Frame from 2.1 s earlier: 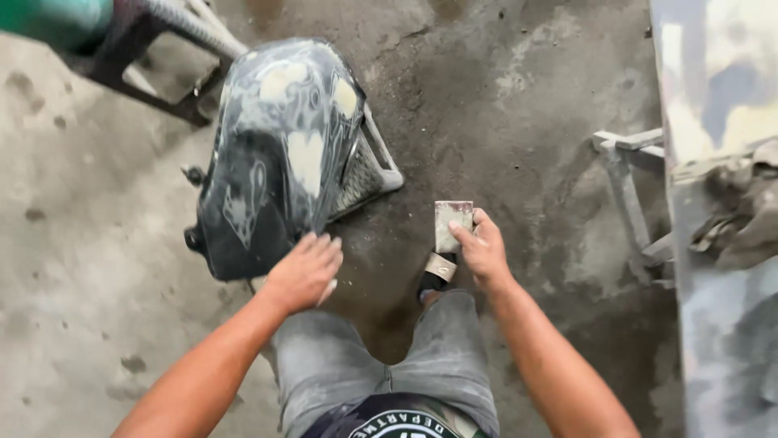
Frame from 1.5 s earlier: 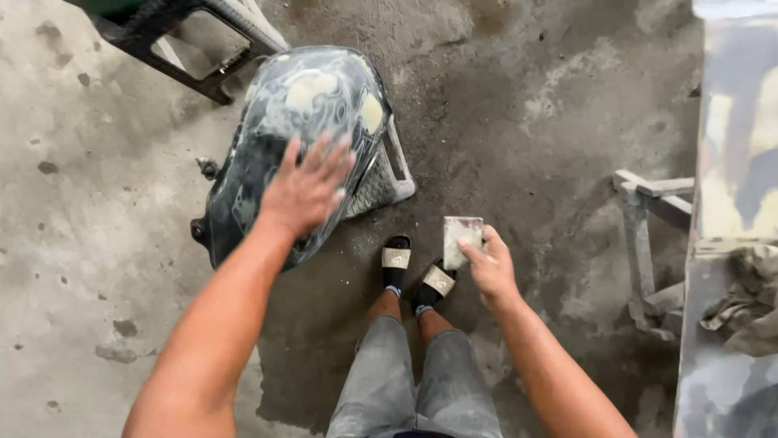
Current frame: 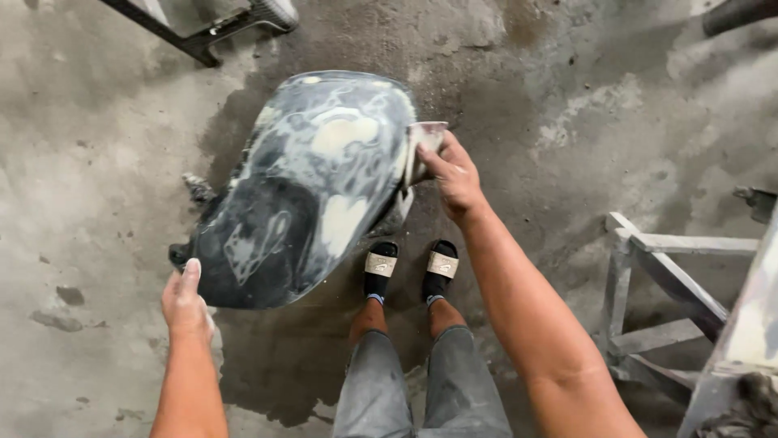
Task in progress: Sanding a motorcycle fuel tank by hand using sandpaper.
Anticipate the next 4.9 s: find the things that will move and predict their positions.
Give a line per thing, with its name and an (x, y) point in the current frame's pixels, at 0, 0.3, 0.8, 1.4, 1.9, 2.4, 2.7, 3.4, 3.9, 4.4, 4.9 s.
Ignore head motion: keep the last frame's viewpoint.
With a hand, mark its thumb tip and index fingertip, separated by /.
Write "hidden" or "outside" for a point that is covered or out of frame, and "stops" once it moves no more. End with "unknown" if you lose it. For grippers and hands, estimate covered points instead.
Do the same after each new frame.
black motorcycle fuel tank with filler patches: (310, 189) (291, 215) (291, 235) (261, 250) (256, 222) (239, 190) (233, 160) (242, 143) (252, 141) (264, 129) (262, 118)
folded piece of sandpaper: (425, 150) (429, 149) (387, 107) (375, 123) (334, 120) (329, 110) (333, 128) (343, 142) (349, 155) (346, 128) (331, 107)
left hand: (189, 262)/(190, 256) (200, 262)/(215, 283) (260, 251)/(276, 273) (289, 251)/(245, 226) (339, 154)/(331, 119) (351, 128)/(347, 98) (348, 158)/(344, 124) (351, 168)/(351, 141) (356, 191)/(355, 158) (349, 153)/(349, 123) (344, 120)/(345, 106)
right hand: (422, 147)/(416, 134) (420, 146)/(421, 137) (378, 97)/(387, 85) (389, 110)/(393, 113) (372, 138)/(382, 124) (374, 137)/(378, 133) (374, 130)/(377, 133) (379, 130)/(381, 134) (379, 132)/(380, 139) (377, 130)/(379, 133) (376, 128)/(375, 132)

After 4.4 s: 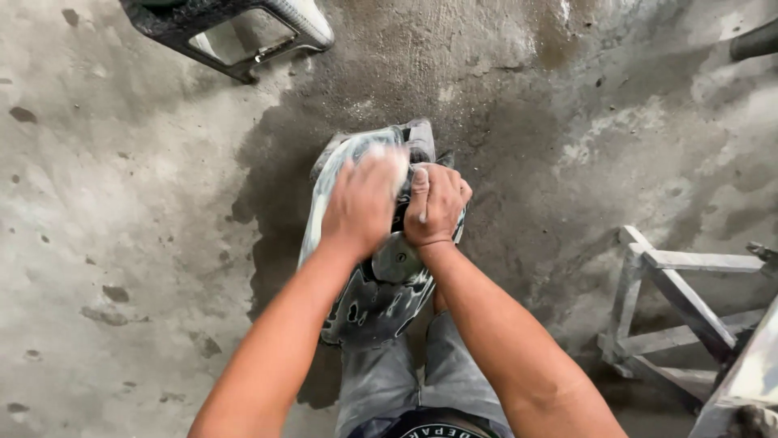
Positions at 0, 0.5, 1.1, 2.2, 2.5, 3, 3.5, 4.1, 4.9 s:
folded piece of sandpaper: (389, 165) (375, 143) (389, 169) (380, 150) (391, 194) (391, 176) (385, 162) (392, 164) (377, 145)
left hand: (390, 189)/(391, 160) (387, 157)/(386, 142) (395, 207)/(399, 175) (391, 176)/(388, 151) (397, 231)/(397, 201) (393, 211)/(394, 180) (393, 190)/(394, 162) (395, 189)/(399, 160) (391, 156)/(390, 141)

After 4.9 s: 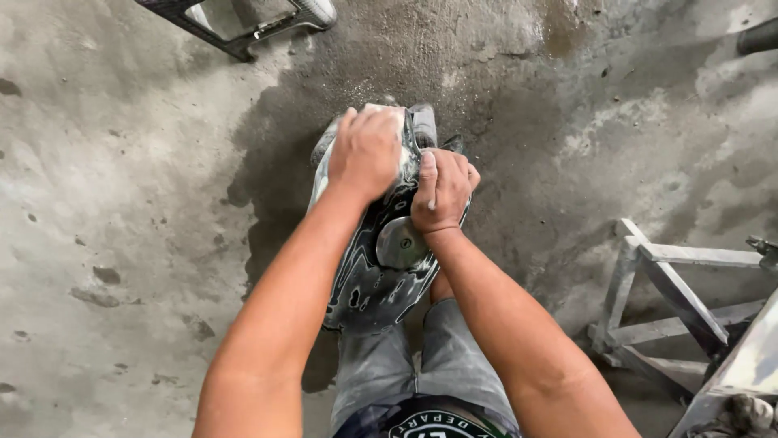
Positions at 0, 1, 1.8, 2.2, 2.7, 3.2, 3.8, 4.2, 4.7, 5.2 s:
folded piece of sandpaper: (384, 124) (400, 161) (386, 123) (372, 121) (391, 131) (399, 163) (385, 132) (402, 159) (376, 119) (375, 121)
left hand: (399, 137)/(398, 120) (402, 200)/(408, 167) (394, 148)/(397, 119) (390, 136)/(387, 115) (399, 159)/(399, 141) (405, 201)/(414, 169) (385, 161)/(388, 133) (395, 183)/(404, 153) (384, 129)/(391, 108) (383, 142)/(384, 120)

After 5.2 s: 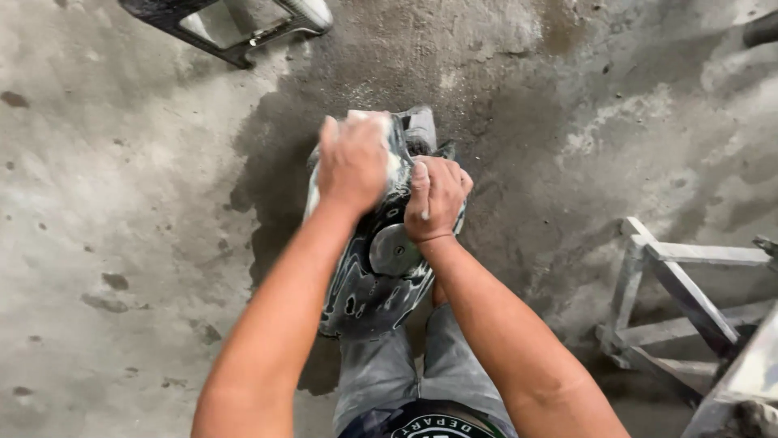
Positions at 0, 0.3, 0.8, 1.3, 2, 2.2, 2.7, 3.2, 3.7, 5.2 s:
folded piece of sandpaper: (370, 129) (382, 148) (373, 131) (374, 131) (388, 151) (388, 142) (387, 172) (342, 181) (335, 181) (382, 198)
left hand: (378, 149)/(379, 128) (384, 175)/(387, 148) (387, 148)/(384, 124) (389, 146)/(387, 128) (390, 174)/(397, 141) (396, 170)/(398, 136) (388, 213)/(395, 184) (349, 197)/(338, 170) (340, 197)/(331, 174) (397, 235)/(397, 203)
right hand: (419, 166)/(413, 163) (419, 168)/(414, 164) (420, 164)/(415, 162) (419, 163)/(415, 160) (420, 164)/(417, 160) (418, 163)/(420, 146) (415, 175)/(429, 135) (365, 182)/(373, 137) (411, 257)/(390, 216) (424, 173)/(441, 149)

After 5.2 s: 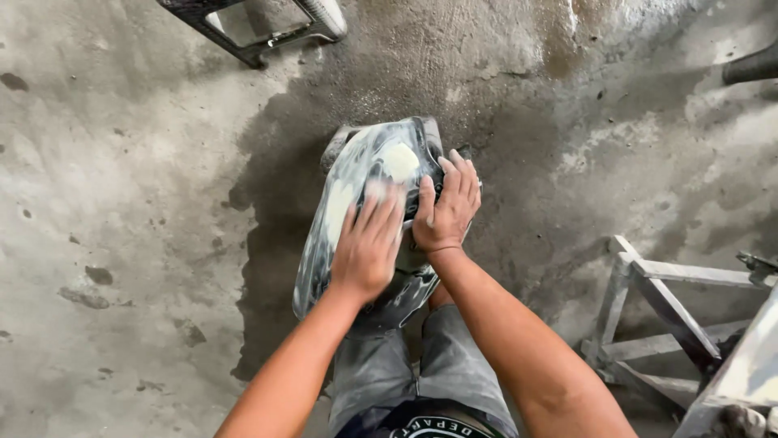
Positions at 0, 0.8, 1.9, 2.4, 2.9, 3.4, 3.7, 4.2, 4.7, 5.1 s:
folded piece of sandpaper: (384, 202) (377, 198) (381, 140) (385, 166) (380, 195) (379, 199) (389, 162) (384, 188) (381, 198) (383, 198)
left hand: (397, 239)/(398, 207) (390, 234)/(394, 201) (400, 168)/(396, 137) (399, 194)/(398, 163) (398, 222)/(396, 191) (398, 235)/(397, 203) (402, 196)/(400, 169) (400, 222)/(400, 186) (398, 236)/(398, 204) (401, 222)/(400, 189)

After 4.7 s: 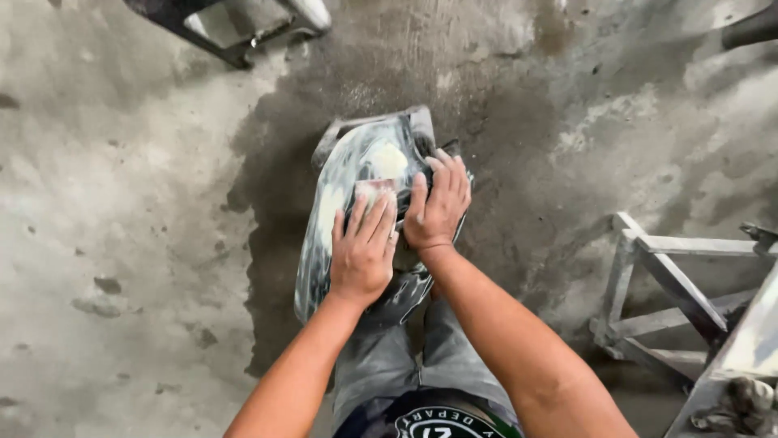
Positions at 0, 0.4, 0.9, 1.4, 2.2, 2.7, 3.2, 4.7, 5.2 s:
folded piece of sandpaper: (374, 198) (376, 198) (380, 201) (395, 184) (390, 202) (386, 178) (376, 148) (385, 186) (378, 205)
left hand: (394, 236)/(391, 204) (395, 222)/(392, 188) (399, 234)/(399, 203) (402, 210)/(402, 177) (425, 265)/(394, 200) (419, 229)/(388, 172) (410, 184)/(376, 138) (420, 229)/(383, 179) (419, 252)/(379, 202)

